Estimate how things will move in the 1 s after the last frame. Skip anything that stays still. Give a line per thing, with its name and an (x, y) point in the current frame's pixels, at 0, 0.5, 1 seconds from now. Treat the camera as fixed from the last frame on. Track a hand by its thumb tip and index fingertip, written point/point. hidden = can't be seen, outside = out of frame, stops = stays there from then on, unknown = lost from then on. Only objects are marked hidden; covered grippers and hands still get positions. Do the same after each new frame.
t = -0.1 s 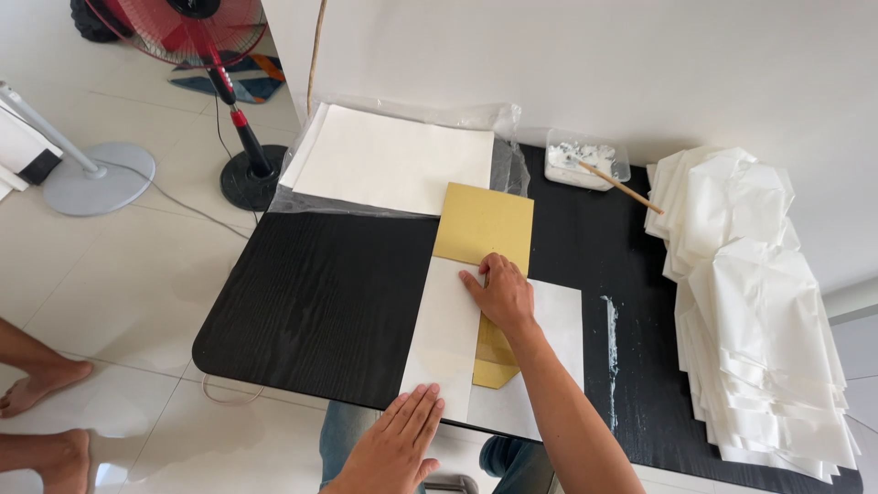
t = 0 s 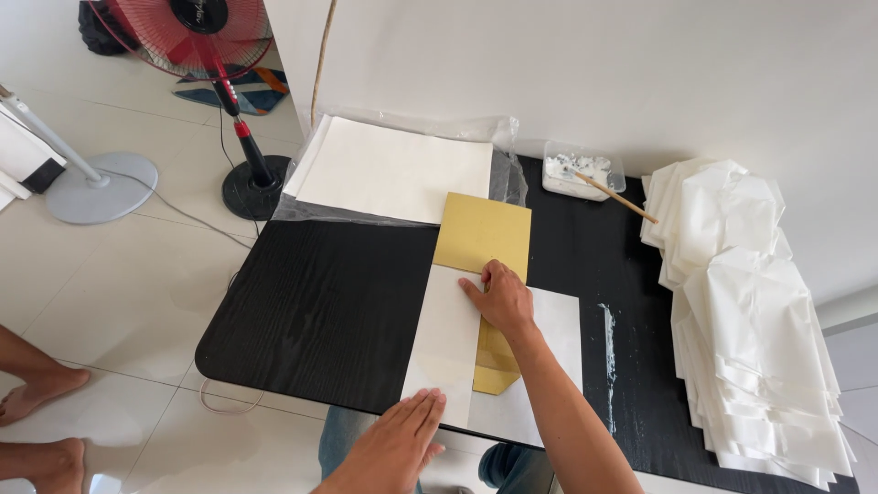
left hand: (441, 447)/(445, 401) (432, 404)/(467, 319) (434, 379)/(471, 299)
right hand: (463, 280)/(486, 285) (463, 284)/(490, 288) (539, 312)/(563, 293)

